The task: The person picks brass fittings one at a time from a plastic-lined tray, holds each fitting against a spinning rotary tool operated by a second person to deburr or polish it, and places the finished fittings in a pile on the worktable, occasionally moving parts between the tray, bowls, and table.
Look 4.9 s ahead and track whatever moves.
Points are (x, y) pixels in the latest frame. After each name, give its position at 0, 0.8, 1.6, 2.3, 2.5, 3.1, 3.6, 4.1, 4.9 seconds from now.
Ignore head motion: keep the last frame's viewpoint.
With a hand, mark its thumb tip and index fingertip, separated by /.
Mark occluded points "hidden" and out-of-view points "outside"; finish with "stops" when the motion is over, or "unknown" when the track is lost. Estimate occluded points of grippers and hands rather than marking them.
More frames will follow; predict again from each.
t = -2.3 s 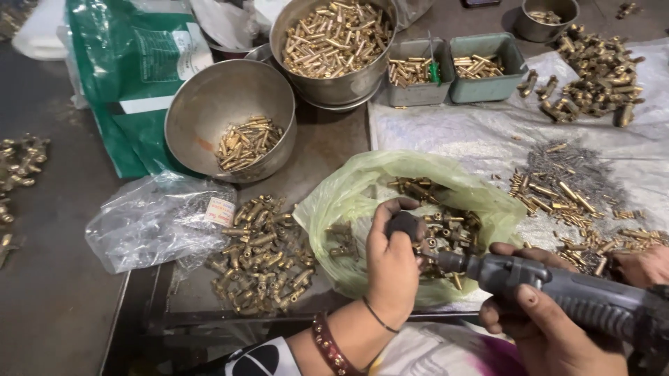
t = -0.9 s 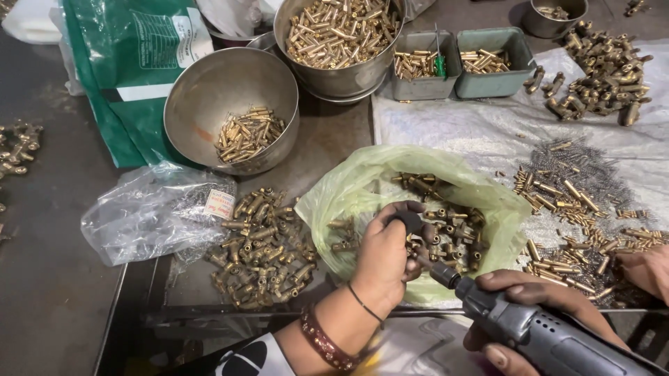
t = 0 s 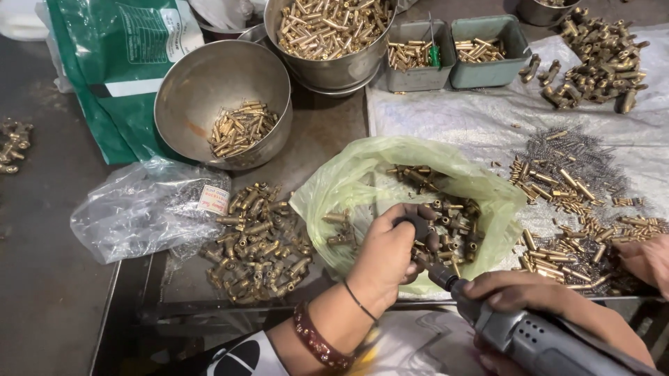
gray electric rotary tool: (538, 338) (498, 352) (512, 319) (503, 324) (501, 326) (502, 323) (499, 315) (505, 322) (505, 324)
brass valve fitting: (420, 254) (417, 258) (356, 210) hidden hidden hidden hidden hidden hidden
left hand: (412, 228)/(429, 216) (418, 236)/(438, 228) (344, 182)/(362, 172) (224, 99)/(196, 74) (234, 123)/(223, 124) (227, 129)/(229, 118) (254, 125)/(258, 110) (294, 181)/(297, 176) (390, 183)/(394, 172)
right hand: (492, 351)/(498, 301) (508, 367)/(468, 334) (499, 338)/(491, 303) (505, 325)/(487, 301) (504, 324)/(487, 300) (505, 321)/(489, 300) (507, 319)/(489, 297) (513, 323)/(494, 298) (513, 328)/(492, 301)

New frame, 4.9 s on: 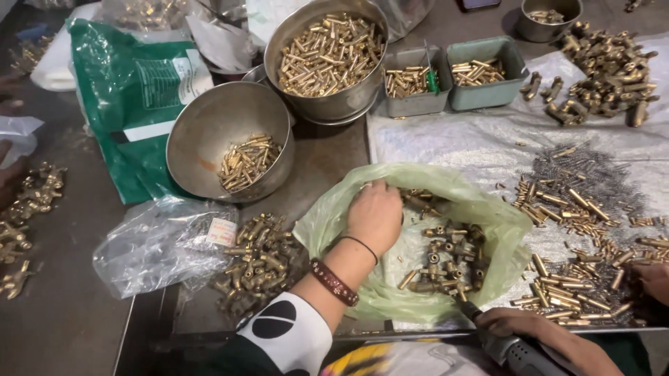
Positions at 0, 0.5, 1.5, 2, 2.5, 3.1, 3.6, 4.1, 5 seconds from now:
gray electric rotary tool: (517, 353) (519, 346) (570, 375) outside outside outside outside outside (550, 346)
brass valve fitting: hidden (395, 213) (400, 289) (402, 287) (409, 299) (405, 302) (406, 308) (408, 310) hidden
left hand: (390, 209)/(394, 198) (386, 201)/(391, 195) (399, 251)/(416, 250) (398, 263)/(411, 245) (404, 251)/(428, 290) (412, 263)/(442, 295) (419, 273)/(448, 305) (423, 277)/(450, 311) (210, 128)/(228, 129)
right hand: (525, 358)/(503, 328) (538, 348)/(508, 326) outside/(527, 330) outside/(543, 331) outside/(522, 342) outside/(535, 353) outside outside (501, 355)/(508, 315)

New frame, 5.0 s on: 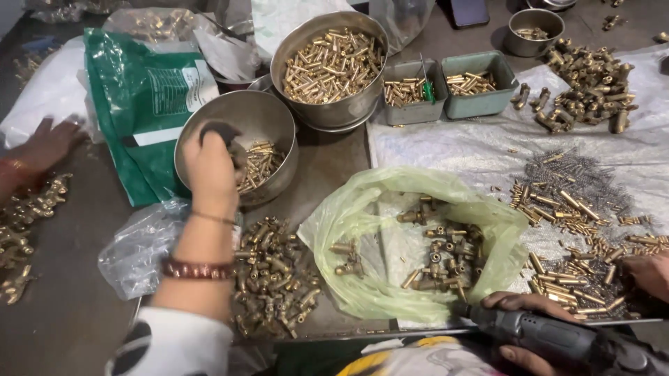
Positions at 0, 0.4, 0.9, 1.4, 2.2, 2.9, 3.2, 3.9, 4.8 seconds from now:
gray electric rotary tool: (544, 336) (538, 341) (536, 336) (537, 338) (542, 335) (540, 337) (549, 333) (572, 332) (568, 352)
brass valve fitting: (412, 217) (412, 217) (412, 217) (412, 217) (412, 217) (424, 205) (392, 244) (398, 284) (403, 293)
left hand: (216, 131)/(233, 132) (247, 155)/(233, 160) (243, 168)/(232, 170) (247, 153)/(252, 161) (392, 223)/(405, 203) (404, 218)/(416, 203) (386, 218)/(399, 225) (403, 250)/(455, 281) (417, 257)/(458, 281)
right hand: (498, 348)/(503, 308) (502, 353)/(502, 310) (498, 352)/(502, 310) (499, 350)/(501, 310) (503, 353)/(501, 310) (496, 352)/(494, 309) (501, 350)/(501, 307) (537, 365)/(544, 295) (598, 351)/(558, 319)

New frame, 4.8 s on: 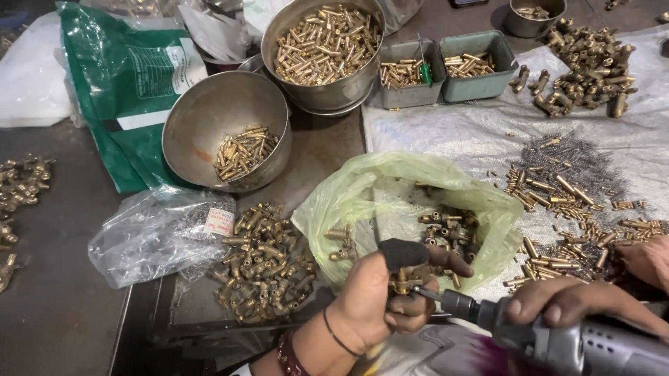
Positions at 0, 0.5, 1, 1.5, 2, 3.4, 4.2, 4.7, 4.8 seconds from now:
gray electric rotary tool: (570, 342) (496, 350) (492, 358) (492, 360) (495, 344) (542, 306) (541, 313) (552, 311) (548, 308)
brass valve fitting: (402, 283) (404, 290) (399, 292) (399, 296) (388, 281) hidden hidden hidden hidden
left hand: (418, 247)/(460, 271) (430, 264)/(465, 294) (425, 267)/(463, 298) (422, 268)/(460, 297) (398, 246)/(433, 272) (239, 166)/(239, 155) (389, 182)/(397, 170) (390, 183)/(393, 172) (390, 181)/(392, 176)
right hand: (600, 342)/(560, 309) outside/(494, 361) outside/(492, 367) outside/(493, 366) outside/(508, 360) (506, 317)/(511, 276) (505, 321)/(512, 284) (512, 320)/(521, 279) (514, 319)/(521, 277)

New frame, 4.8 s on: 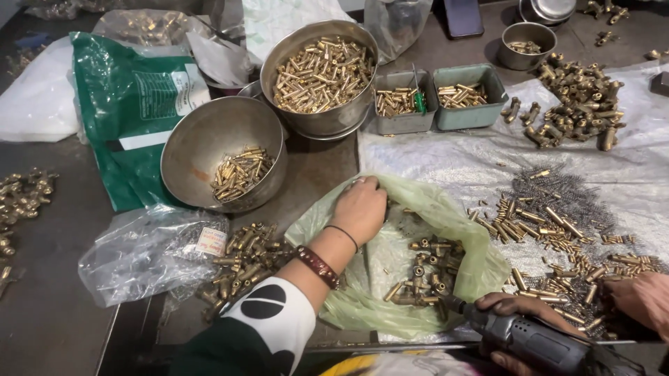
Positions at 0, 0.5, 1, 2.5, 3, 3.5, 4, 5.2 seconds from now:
gray electric rotary tool: (528, 338) (525, 334) (537, 334) (532, 354) (531, 356) (556, 330) (538, 311) (537, 321)
brass valve fitting: hidden (389, 208) (360, 285) (364, 331) (364, 331) (314, 278) hidden hidden
left hand: (376, 205)/(379, 200) (376, 222)/(386, 203) (358, 260)/(372, 264) (378, 289)/(419, 322) (378, 298)/(421, 324) (307, 251)/(339, 248) (211, 129)/(222, 123) (238, 157)/(244, 181)
right hand: (495, 348)/(502, 306) (492, 343)/(497, 307) (500, 344)/(505, 304) outside/(505, 317) outside/(500, 321) (545, 355)/(548, 302) (521, 321)/(522, 288) (518, 330)/(523, 296)

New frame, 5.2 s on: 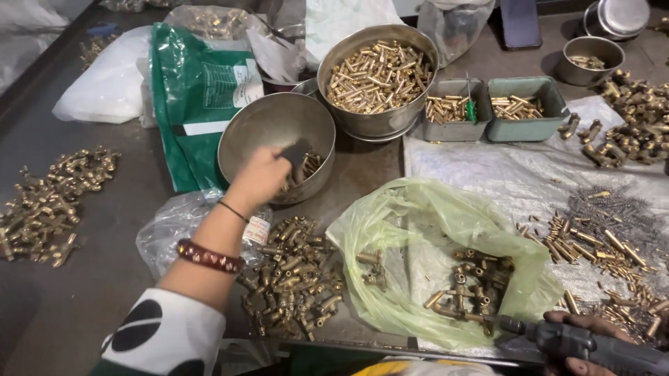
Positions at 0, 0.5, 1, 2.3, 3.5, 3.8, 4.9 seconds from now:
gray electric rotary tool: (591, 348) (598, 343) (593, 351) (596, 343) (578, 358) (570, 353) (574, 328)
brass valve fitting: hidden hidden hidden (431, 298) (407, 313) (410, 314) (412, 318)
left hand: (297, 152)/(299, 175) (378, 240)/(394, 228) (466, 266)/(473, 256) (436, 274)/(455, 290) (423, 277)/(461, 312) (425, 277)/(459, 309) (431, 293)/(459, 296)
right hand: (568, 354)/(575, 320) (575, 351)/(568, 317) (568, 365)/(562, 322) outside/(635, 314) outside/(562, 325) outside/(554, 316) (567, 339)/(548, 297)

